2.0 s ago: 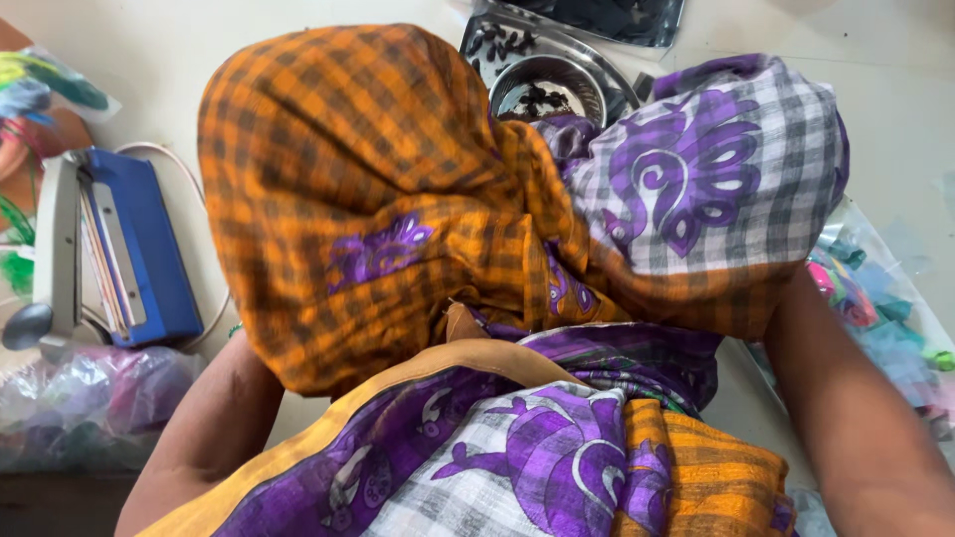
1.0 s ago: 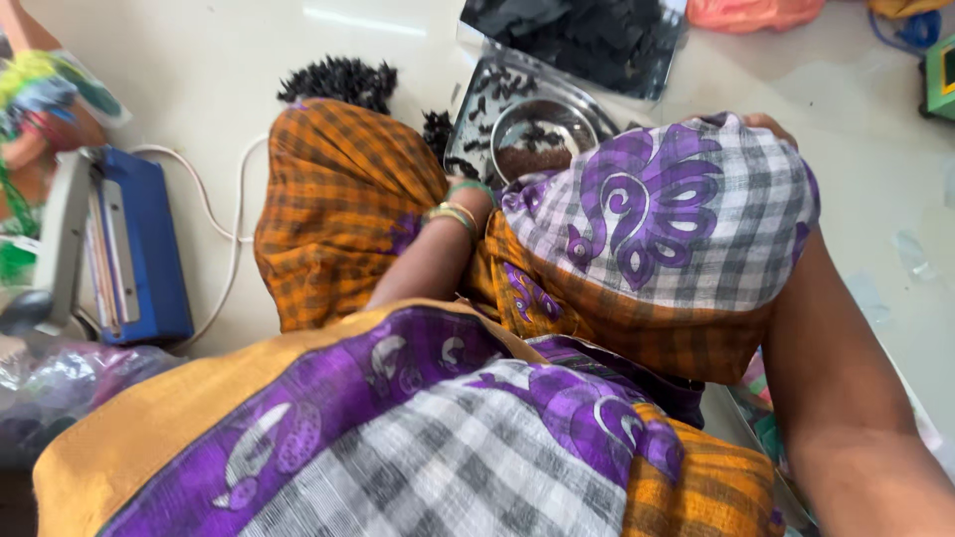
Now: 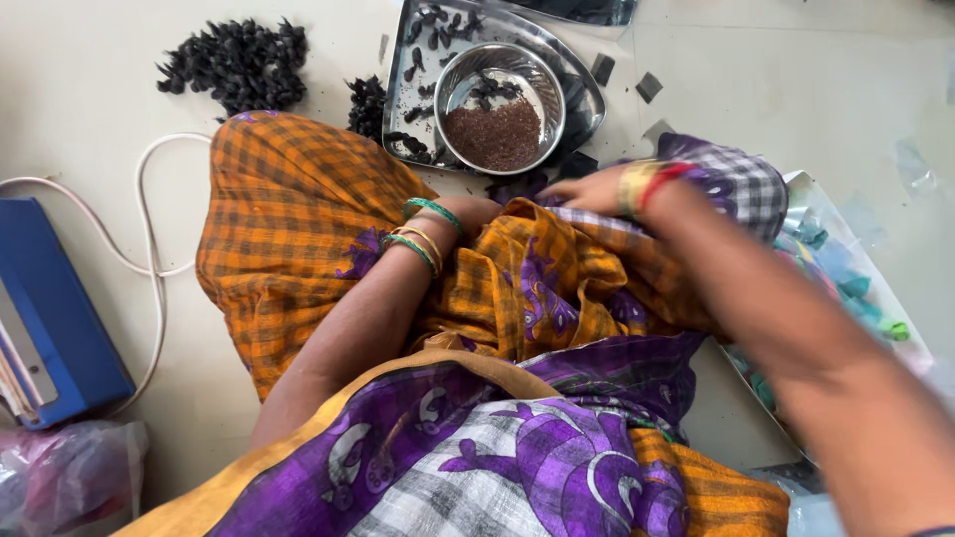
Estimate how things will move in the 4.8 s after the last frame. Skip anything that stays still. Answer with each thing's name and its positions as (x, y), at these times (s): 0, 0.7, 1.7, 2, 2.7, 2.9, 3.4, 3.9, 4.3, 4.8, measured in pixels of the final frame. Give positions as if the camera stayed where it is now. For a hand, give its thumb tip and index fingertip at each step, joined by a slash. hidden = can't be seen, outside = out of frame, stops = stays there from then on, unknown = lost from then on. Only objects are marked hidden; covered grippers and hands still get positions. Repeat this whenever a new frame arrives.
small black translucent square wrapper: hidden hidden (568, 82) (526, 123) (445, 133) (447, 139) (443, 137) (429, 126) (423, 128) (432, 131)
left hand: (505, 227)/(511, 219) (452, 142)/(446, 140) (459, 95)/(461, 95) (482, 116)/(483, 97) (432, 120)/(426, 139) (437, 123)/(436, 140) (432, 129)/(426, 128) (417, 111)/(412, 110) (409, 112)/(406, 106) (419, 118)/(415, 118)
right hand: (565, 210)/(559, 195) (536, 192)/(532, 188) (586, 91)/(579, 87) (547, 102)/(543, 111) (468, 115)/(458, 130) (451, 147)/(447, 138) (464, 129)/(461, 141) (472, 163)/(474, 155) (443, 170)/(431, 159) (456, 124)/(459, 121)

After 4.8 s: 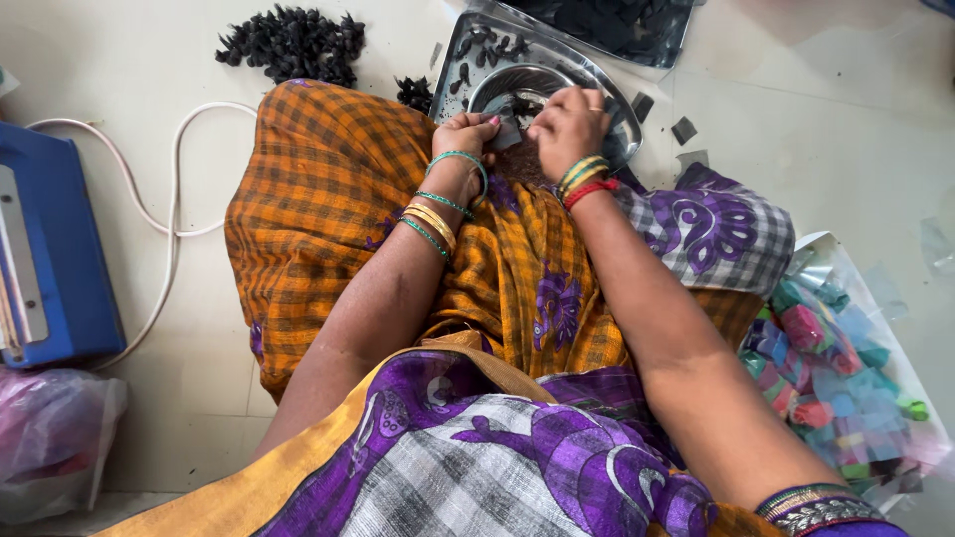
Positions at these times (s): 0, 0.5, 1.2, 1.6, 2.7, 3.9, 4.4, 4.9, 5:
small black translucent square wrapper: (507, 133) (509, 143) (511, 142) (510, 145) (516, 155) (519, 150) stops
left hand: (498, 118)/(494, 118) (500, 128)/(505, 127) (495, 126)/(500, 125) (498, 128)/(504, 130) (514, 140)/(513, 141) (508, 149)/(509, 137) (509, 139)/(503, 137) (509, 145)/(499, 130) (512, 146)/(500, 132)
right hand: (533, 129)/(538, 127) (511, 141)/(513, 139) (534, 172)/(532, 173) (520, 133)/(520, 138) (524, 147)/(518, 142) (533, 145)/(534, 141) stops

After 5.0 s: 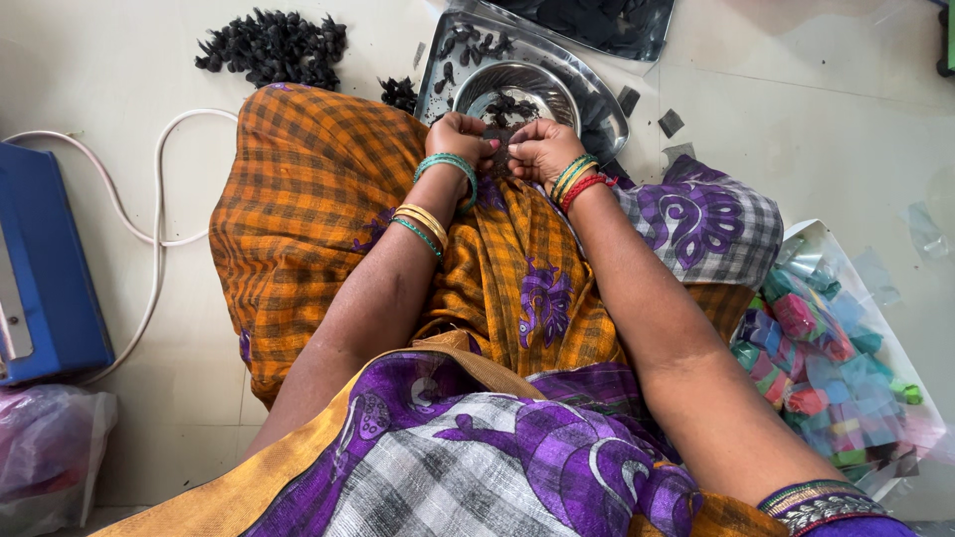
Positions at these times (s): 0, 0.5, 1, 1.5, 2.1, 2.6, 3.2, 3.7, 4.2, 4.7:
left hand: (494, 143)/(482, 129) (482, 140)/(486, 132) (487, 135)/(489, 127) (484, 132)/(491, 121) (486, 135)/(491, 127) (507, 147)/(502, 133) (497, 151)/(484, 115) (482, 136)/(485, 126) (488, 133)/(487, 124) (485, 133)/(475, 113)
right hand: (511, 145)/(514, 139) (518, 147)/(516, 136) (525, 147)/(515, 137) (513, 137)/(517, 130) (512, 136)/(517, 128) (519, 136)/(512, 130) (508, 147)/(498, 139) (510, 140)/(507, 134) (503, 142)/(498, 128) (503, 141)/(508, 136)

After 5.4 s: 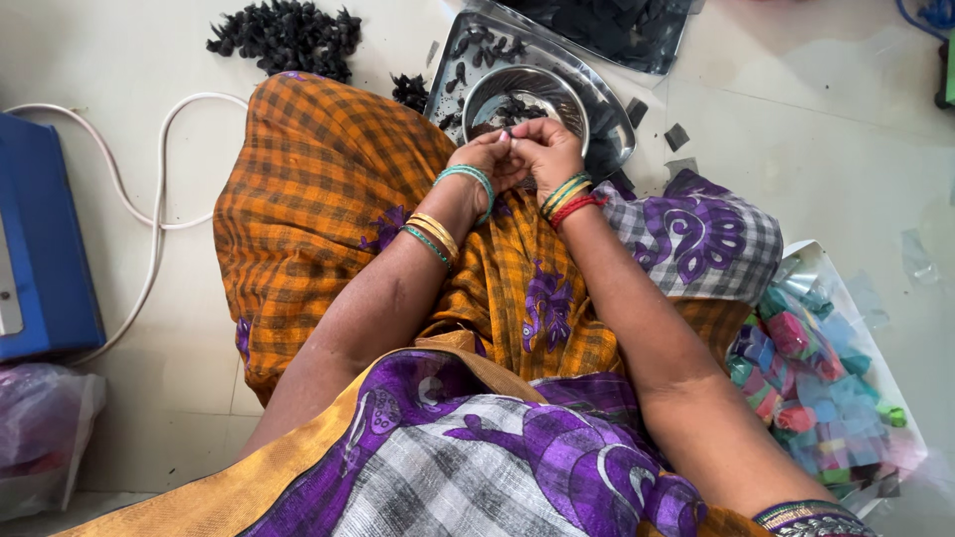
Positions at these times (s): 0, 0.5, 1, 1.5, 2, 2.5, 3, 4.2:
left hand: (506, 137)/(514, 133) (507, 135)/(515, 143) (509, 157)/(511, 157) (514, 152)/(520, 162) (509, 126)/(521, 153) (519, 139)/(522, 151) (517, 148)/(522, 148) (505, 162)/(506, 162)

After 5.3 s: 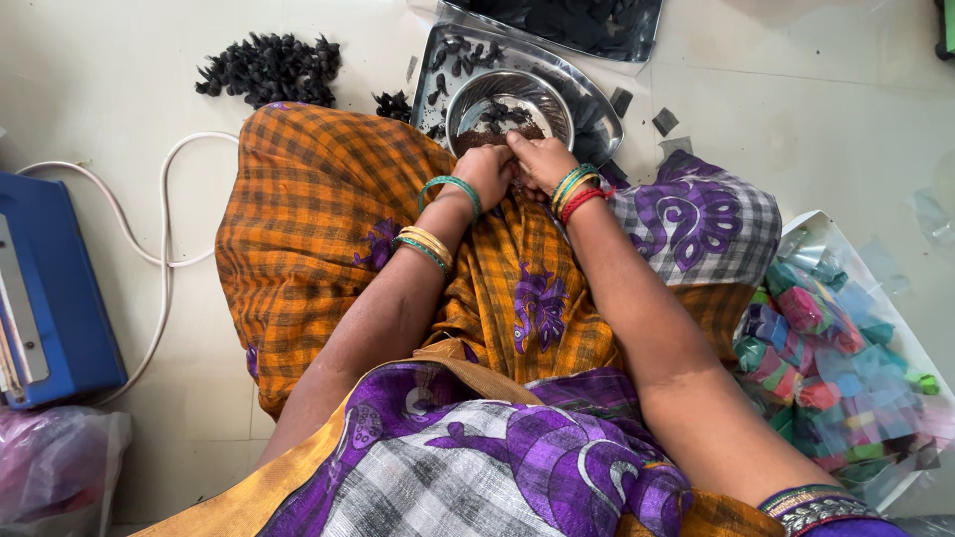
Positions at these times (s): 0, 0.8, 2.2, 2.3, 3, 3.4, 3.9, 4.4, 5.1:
small black translucent square wrapper: (675, 146) (675, 146) (675, 146) (675, 146) (592, 141) (534, 137) (500, 139) (490, 141) (492, 150)
left hand: (510, 161)/(510, 157) (502, 161)/(502, 160) (506, 172)/(491, 170) (509, 178)/(494, 175) (512, 187)/(507, 187) (526, 155)/(518, 135) (484, 128)/(481, 128) (481, 135)/(477, 130) (489, 152)/(493, 145)
right hand: (513, 132)/(522, 169) (507, 141)/(513, 148) (526, 123)/(526, 150) (542, 95)/(536, 105) (674, 136)/(682, 131) (548, 128)/(548, 107) (523, 177)/(534, 170) (534, 176)/(530, 178) (497, 146)/(499, 142)

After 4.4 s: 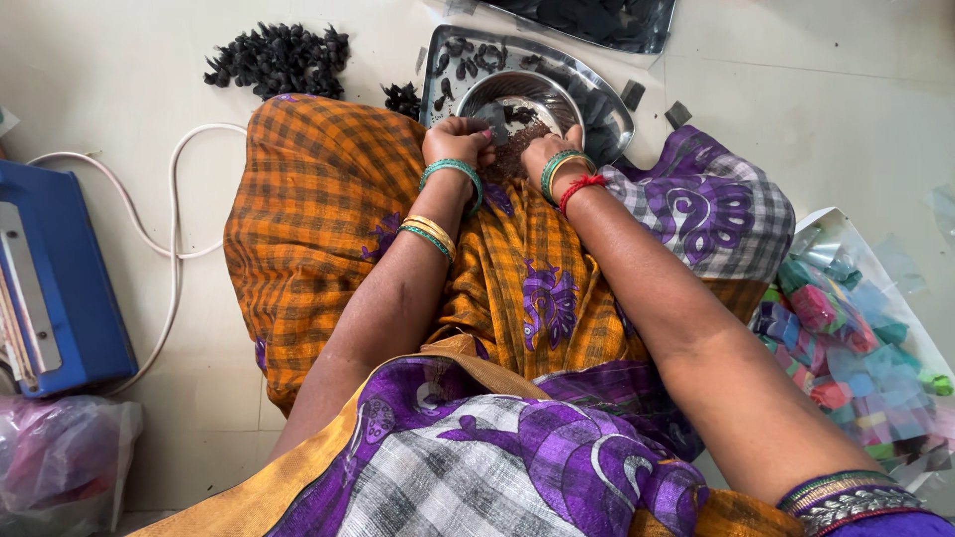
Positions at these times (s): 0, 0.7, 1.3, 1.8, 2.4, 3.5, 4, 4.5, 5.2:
small black translucent square wrapper: (500, 136) (501, 145) (510, 144) (509, 149) (517, 149) (506, 151) (510, 153) (497, 147) (516, 141)
left hand: (489, 130)/(485, 125) (497, 147)/(501, 140) (490, 146)/(485, 132) (493, 150)/(495, 141) (495, 155)/(501, 145) (504, 167)/(495, 149) (510, 158)/(506, 152) (497, 153)/(483, 131) (510, 145)/(520, 144)
right hand: (542, 172)/(538, 174) (505, 141)/(507, 137) (532, 184)/(526, 181) (516, 134)/(519, 136) (525, 139)/(527, 130) (512, 155)/(517, 152) (523, 156)/(518, 149) (503, 157)/(505, 147) (523, 145)/(526, 137)

